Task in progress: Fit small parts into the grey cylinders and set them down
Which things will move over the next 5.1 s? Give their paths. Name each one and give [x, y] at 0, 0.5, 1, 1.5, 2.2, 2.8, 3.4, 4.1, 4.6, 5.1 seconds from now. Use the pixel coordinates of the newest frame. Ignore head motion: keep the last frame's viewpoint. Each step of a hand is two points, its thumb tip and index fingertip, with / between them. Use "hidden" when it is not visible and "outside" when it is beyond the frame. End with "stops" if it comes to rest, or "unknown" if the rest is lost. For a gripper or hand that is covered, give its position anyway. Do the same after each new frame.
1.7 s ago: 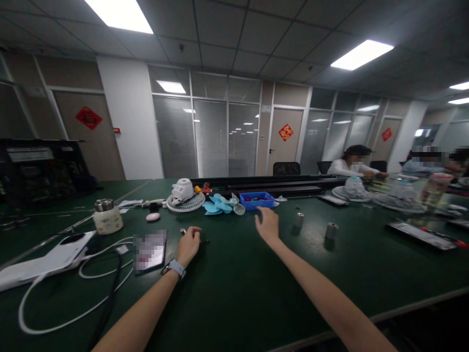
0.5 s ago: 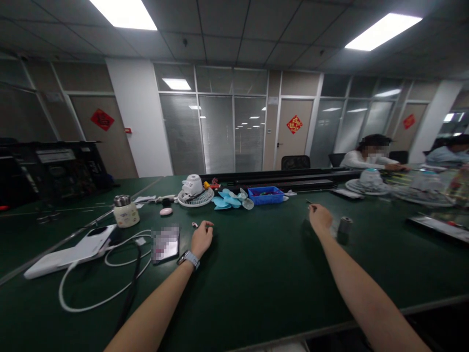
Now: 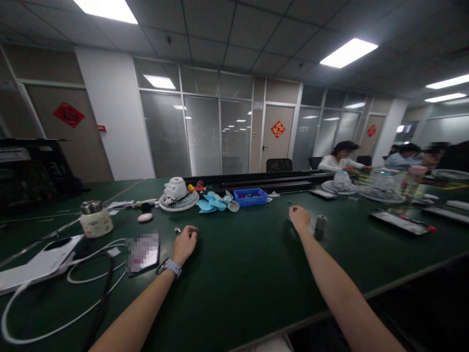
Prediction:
grey metal cylinder: [288, 212] [286, 211] [212, 235] [211, 236] [211, 237] [290, 213] stops
small dark part: [201, 240] [201, 240] [201, 240] [201, 240] [201, 240] [201, 240] [196, 243] [288, 207] [289, 207] [291, 211]
left hand: [194, 232]/[197, 229] [195, 232]/[197, 229] [210, 227]/[212, 228] [207, 224]/[208, 223] [201, 240]/[201, 237] [192, 235]/[194, 233] [187, 234]/[191, 232] [192, 234]/[194, 233] stops
right hand: [293, 207]/[293, 209] [280, 210]/[285, 209] [207, 243]/[210, 236] [208, 244]/[210, 236] [206, 248]/[209, 236] [284, 214]/[291, 214] [195, 247]/[197, 240] [289, 208]/[290, 209] [289, 207]/[290, 209] [284, 216]/[290, 215]

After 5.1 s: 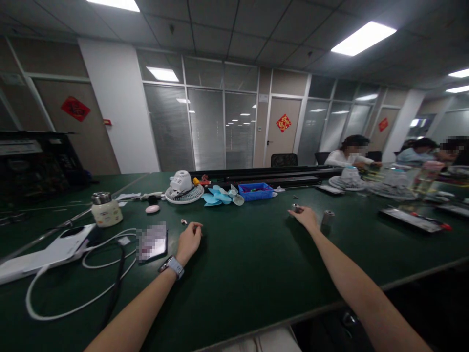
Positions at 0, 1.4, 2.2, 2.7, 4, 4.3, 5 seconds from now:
grey metal cylinder: [297, 209] [215, 231] [256, 206] [295, 208] [294, 208] [294, 208] [297, 205]
small dark part: [297, 206] [205, 233] [205, 235] [205, 235] [294, 199] [294, 199] [297, 202]
right hand: [290, 211]/[296, 210] [210, 240]/[215, 232] [252, 209]/[255, 206] [288, 206]/[300, 201] [294, 202]/[293, 202] [294, 201]/[294, 201] [290, 208]/[298, 201]

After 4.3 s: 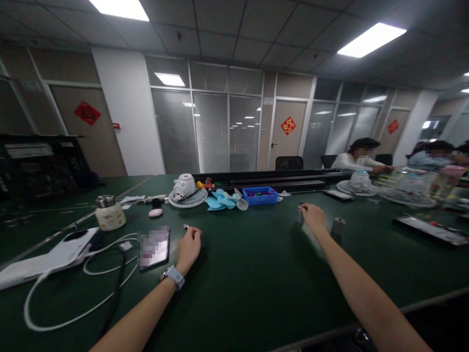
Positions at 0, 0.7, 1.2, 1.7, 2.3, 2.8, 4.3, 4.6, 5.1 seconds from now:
grey metal cylinder: [300, 215] [304, 212] [243, 225] [219, 241] [219, 239] [251, 218] [304, 218] stops
small dark part: [300, 206] [304, 209] [243, 221] [219, 233] [211, 243] hidden [265, 209] [304, 208] [304, 209]
left hand: [197, 234]/[200, 235] [198, 235]/[201, 236] [206, 234]/[208, 235] [218, 235]/[218, 232] [210, 243]/[209, 242] [205, 236]/[205, 235] [201, 233]/[199, 234] stops
right hand: [301, 208]/[300, 209] [297, 215]/[305, 209] [239, 231]/[242, 223] [214, 248]/[216, 239] [215, 246]/[219, 237] [245, 222]/[247, 216] [267, 211]/[264, 209] [309, 209]/[308, 208] [306, 209]/[306, 209]

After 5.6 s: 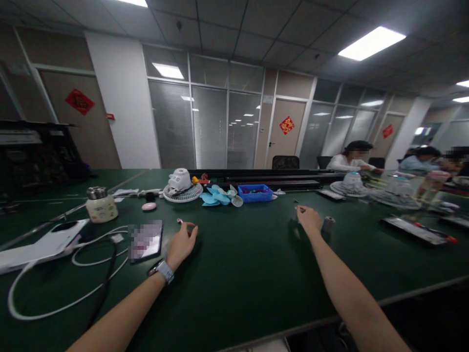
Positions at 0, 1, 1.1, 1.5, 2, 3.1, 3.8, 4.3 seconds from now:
grey metal cylinder: [296, 214] [210, 230] [211, 231] [212, 232] [213, 229] [290, 207] [295, 213] [295, 213]
small dark part: [297, 207] [210, 225] [211, 226] [213, 224] [203, 218] [202, 236] [202, 236] [242, 210]
left hand: [196, 226]/[194, 226] [204, 225]/[204, 224] [206, 226]/[208, 223] [211, 225]/[212, 224] [201, 219]/[201, 218] [198, 226]/[199, 232] [193, 225]/[194, 235] [194, 225]/[194, 235]
right hand: [298, 207]/[298, 208] [206, 238]/[210, 230] [207, 238]/[210, 230] [208, 239]/[212, 231] [209, 236]/[214, 230] [284, 207]/[290, 207] [206, 236]/[208, 227] [244, 211]/[242, 210]

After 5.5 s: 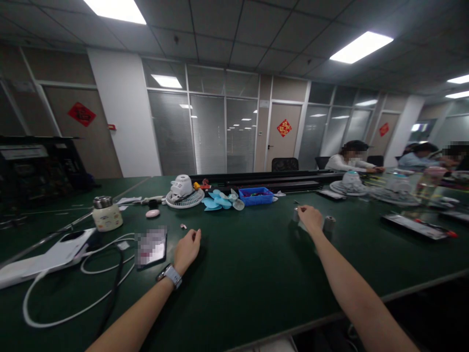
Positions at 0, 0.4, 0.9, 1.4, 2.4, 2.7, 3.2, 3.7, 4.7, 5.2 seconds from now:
grey metal cylinder: [296, 215] [296, 215] [298, 213] [217, 233] [217, 234] [223, 229] [299, 213] [296, 214] [296, 214] [299, 212]
small dark part: [298, 207] [297, 207] [298, 209] [217, 229] [208, 237] [209, 240] [206, 240] [206, 240] [296, 206] [299, 209]
left hand: [200, 231]/[199, 240] [200, 231]/[199, 239] [200, 231]/[199, 238] [212, 232]/[211, 228] [206, 237]/[205, 237] [208, 239]/[205, 236] [198, 230]/[198, 241] stops
right hand: [299, 207]/[300, 210] [298, 208]/[299, 209] [294, 215]/[301, 213] [216, 240]/[218, 232] [214, 241]/[216, 231] [219, 235]/[222, 226] [293, 214]/[298, 213] [227, 230]/[226, 221] [297, 207]/[296, 207] [293, 210]/[297, 208]

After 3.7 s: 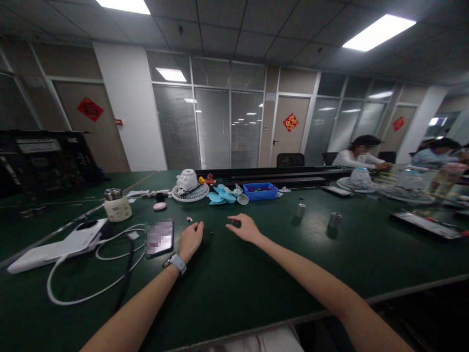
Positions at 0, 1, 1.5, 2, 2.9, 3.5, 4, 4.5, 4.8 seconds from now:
grey metal cylinder: [301, 209] [301, 209] [305, 208] [265, 207] [218, 230] [235, 218] [303, 209] stops
small dark part: [211, 233] [301, 202] [305, 205] [265, 204] [211, 216] [212, 230] stops
left hand: [203, 223]/[203, 233] [206, 223]/[202, 236] [206, 224]/[203, 236] [212, 223]/[209, 230] [210, 218]/[211, 216] [211, 230]/[210, 228] [206, 222]/[206, 226] [201, 221]/[200, 224] [203, 221]/[201, 225]
right hand: [232, 224]/[231, 216] [303, 203]/[302, 202] [298, 206]/[303, 204] [262, 212]/[266, 208] [214, 238]/[217, 229] [231, 222]/[234, 217] [298, 210]/[302, 210] [223, 230]/[223, 220] [214, 232]/[214, 230]

